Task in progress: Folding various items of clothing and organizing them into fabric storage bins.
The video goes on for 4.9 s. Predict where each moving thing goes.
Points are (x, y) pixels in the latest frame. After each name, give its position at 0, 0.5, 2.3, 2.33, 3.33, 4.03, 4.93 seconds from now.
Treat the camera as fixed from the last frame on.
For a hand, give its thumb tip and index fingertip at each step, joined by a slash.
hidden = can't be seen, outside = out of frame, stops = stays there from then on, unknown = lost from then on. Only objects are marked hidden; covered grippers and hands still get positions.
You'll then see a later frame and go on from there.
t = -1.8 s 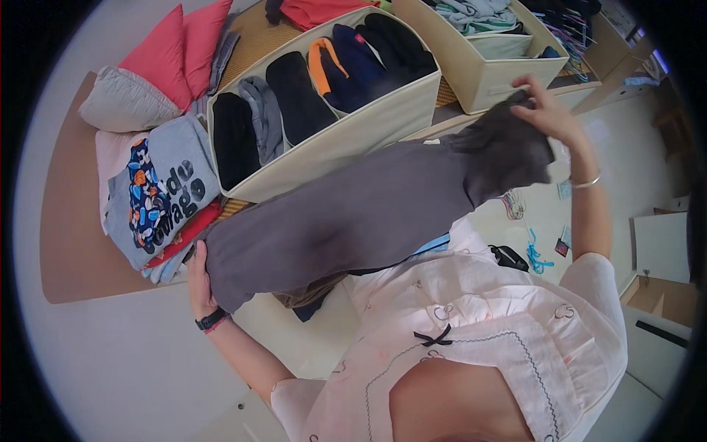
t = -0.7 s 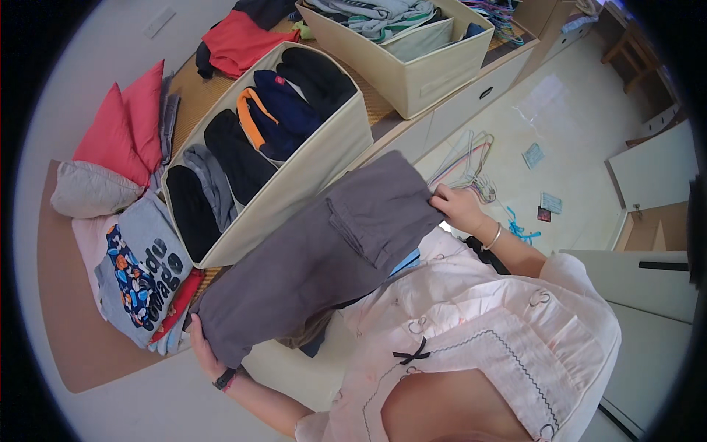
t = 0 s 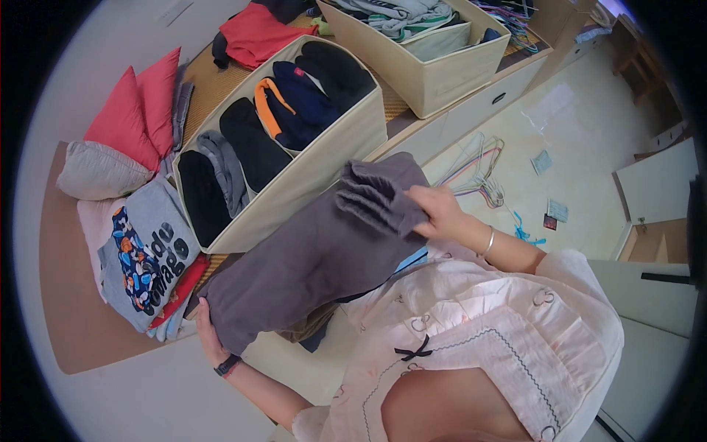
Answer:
dark gray pants: (315, 252) (309, 260) (390, 205) (391, 198) (355, 239) (353, 244) (346, 240)
light gray sweatpants: (400, 10) (400, 10) (400, 10) (400, 10) (400, 10) (400, 10) outside
left hand: (198, 299)/(214, 291) (196, 304)/(207, 299) (287, 228)/(285, 223) (282, 232)/(283, 225) (310, 265)/(303, 255) (315, 275)/(290, 253) (308, 292)/(317, 283)
right hand: (406, 227)/(392, 192) (359, 264)/(329, 238) (421, 160)/(404, 162) (419, 154)/(401, 155) (397, 210)/(399, 176) (393, 232)/(366, 201) outside

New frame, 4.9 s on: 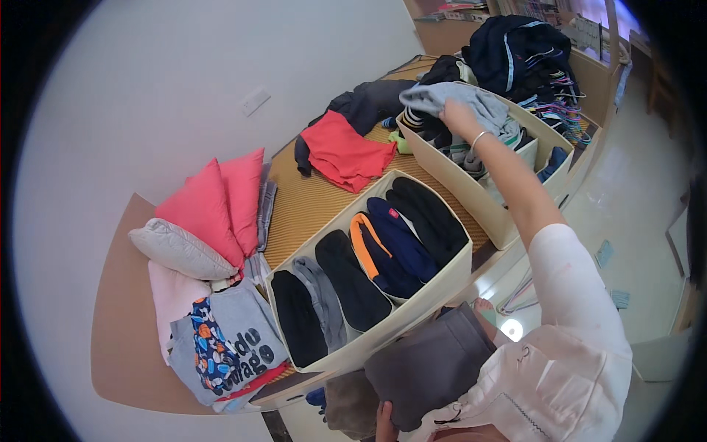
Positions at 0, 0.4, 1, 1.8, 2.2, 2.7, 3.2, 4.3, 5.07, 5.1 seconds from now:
dark gray pants: (429, 365) outside stops
light gray sweatpants: (464, 107) (474, 71) (440, 382) (441, 393) (442, 394) (435, 382) (375, 403) (382, 385) stops
left hand: (385, 403)/(393, 395) (327, 405)/(330, 392) (436, 388)/(444, 369) (433, 386)/(434, 361) (414, 414)/(429, 383) (469, 398)/(466, 370) (254, 413)/(262, 385) (296, 427)/(295, 412) stops
right hand: (442, 111)/(450, 109) (500, 52)/(488, 61) (426, 330)/(416, 323) (458, 369)/(455, 364) (457, 366)/(451, 361) (466, 365)/(472, 352) (478, 344)/(480, 320) (436, 381)/(418, 351) (442, 353)/(424, 335) (448, 343)/(434, 323)

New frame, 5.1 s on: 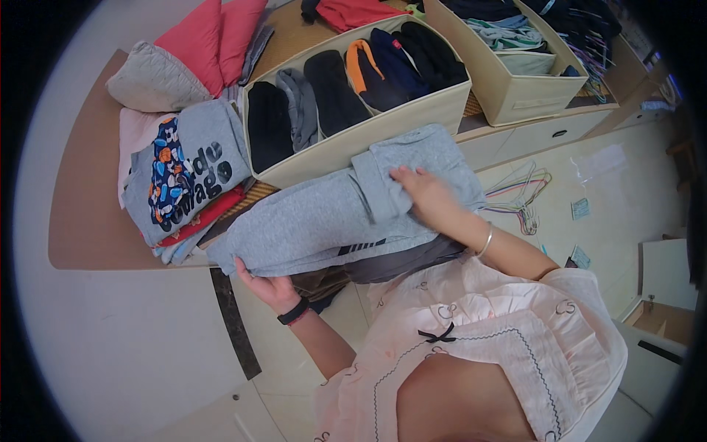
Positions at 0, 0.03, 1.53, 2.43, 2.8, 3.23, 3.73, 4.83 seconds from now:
light gray sweatpants: (345, 210) (343, 211) (324, 241) (347, 223) (355, 229) (418, 213) (410, 218) (433, 206)
left hand: (235, 261)/(241, 240) (234, 263)/(239, 242) (181, 291)/(186, 276) (178, 284)/(182, 269) (198, 264)/(198, 253) (339, 249)/(326, 219) (285, 241)/(288, 227) (319, 201)/(354, 184)
right hand: (411, 200)/(397, 173) (420, 190)/(409, 164) (494, 184)/(483, 178) (531, 143)/(519, 144) (516, 159)/(507, 162) (521, 158)/(510, 160) (535, 155)/(521, 151) (485, 180)/(453, 143)

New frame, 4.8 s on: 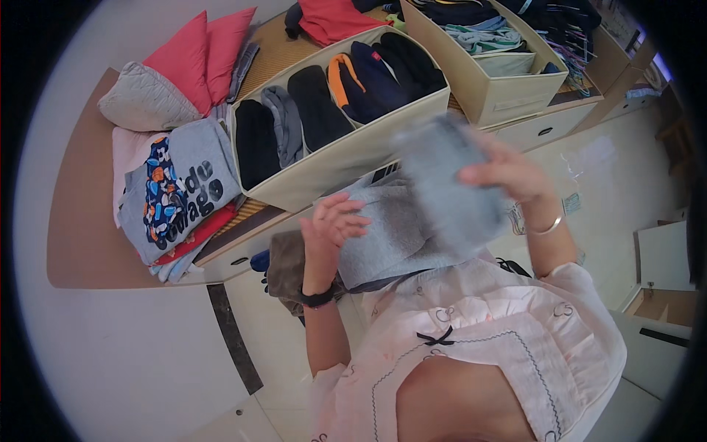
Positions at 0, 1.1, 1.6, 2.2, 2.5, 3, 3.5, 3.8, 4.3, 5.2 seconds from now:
light gray sweatpants: (418, 212) (393, 220) (403, 224) (389, 222) (390, 217) (381, 221) (387, 223) (386, 226) hidden hidden
blue jeans: (550, 69) (550, 69) (550, 69) (550, 69) (550, 69) (550, 69) (550, 69) (550, 69) (550, 69) (507, 89)
left hand: (308, 212)/(342, 195) (328, 206)/(311, 195) (417, 147)/(409, 145) (327, 231)/(316, 230) (334, 226)/(326, 221) (326, 224)/(310, 216) (368, 229)/(351, 198) (329, 251)/(337, 249) unknown
right hand: (467, 184)/(436, 149) (447, 236)/(456, 212) (463, 271)/(475, 260) (442, 199)/(443, 172) (428, 203)/(433, 164) (400, 232)/(387, 194) (394, 236)/(379, 196) (430, 213)/(421, 179) (544, 62)/(541, 57) (526, 106)/(509, 91)

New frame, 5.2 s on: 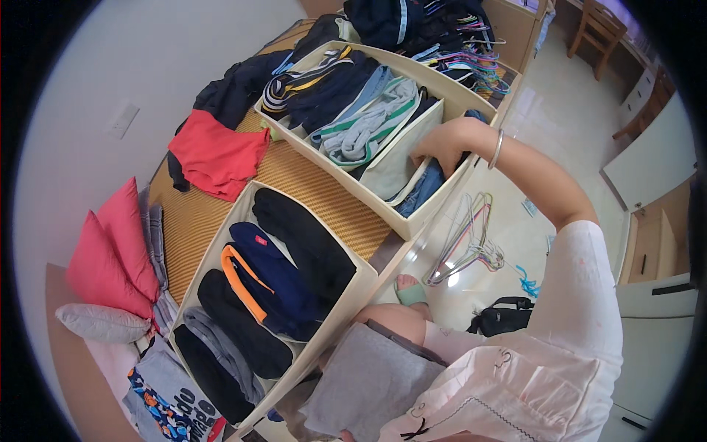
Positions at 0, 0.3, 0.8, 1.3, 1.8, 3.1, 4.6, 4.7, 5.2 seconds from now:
light gray sweatpants: hidden hidden (371, 363) (370, 365) (369, 361) (384, 413) stops
blue jeans: (425, 186) (424, 183) (416, 157) (414, 151) (419, 84) outside outside (292, 429) outside
right hand: (453, 178)/(426, 166) (435, 168)/(414, 164) (435, 148)/(420, 139) (415, 134)/(398, 125) (435, 34)/(424, 3) (275, 386)/(233, 354) (333, 149)/(324, 93) (287, 274)/(264, 204) (316, 295)/(297, 296)

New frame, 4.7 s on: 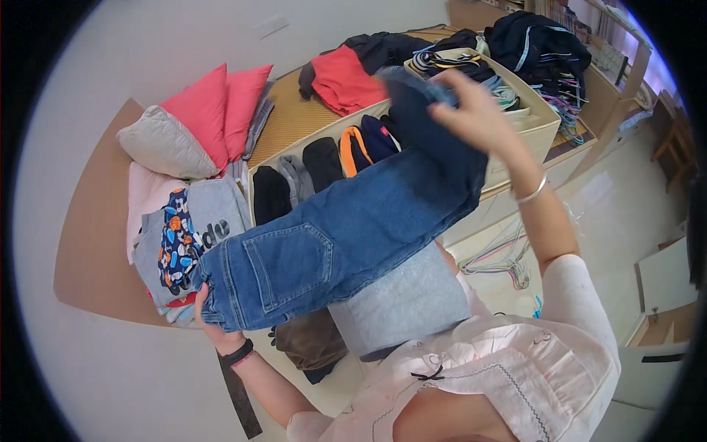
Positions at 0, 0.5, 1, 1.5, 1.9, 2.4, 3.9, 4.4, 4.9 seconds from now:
blue jeans: (359, 227) (353, 218) (384, 206) (388, 205) (388, 199) (460, 236) (500, 116) (516, 103) (499, 125)
cream fabric bin with striped clothes: (503, 116) (503, 116) (503, 116) (503, 116) (503, 116) (503, 116) (477, 127) (485, 134) (486, 137)
left hand: (202, 289)/(211, 271) (205, 241)/(253, 198) (385, 227)/(377, 195) (352, 216)/(308, 201) (354, 221)/(328, 192) (461, 235)/(460, 216) (488, 201)/(487, 194) (501, 182)/(499, 186) (482, 131)/(477, 135)
right hand: (432, 116)/(430, 87) (437, 138)/(408, 156) (433, 198)/(435, 165) (435, 165)/(446, 147) (432, 201)/(446, 150) (492, 248)/(461, 200) (545, 113)/(529, 93) (543, 103)/(528, 78) (512, 113)/(494, 107)

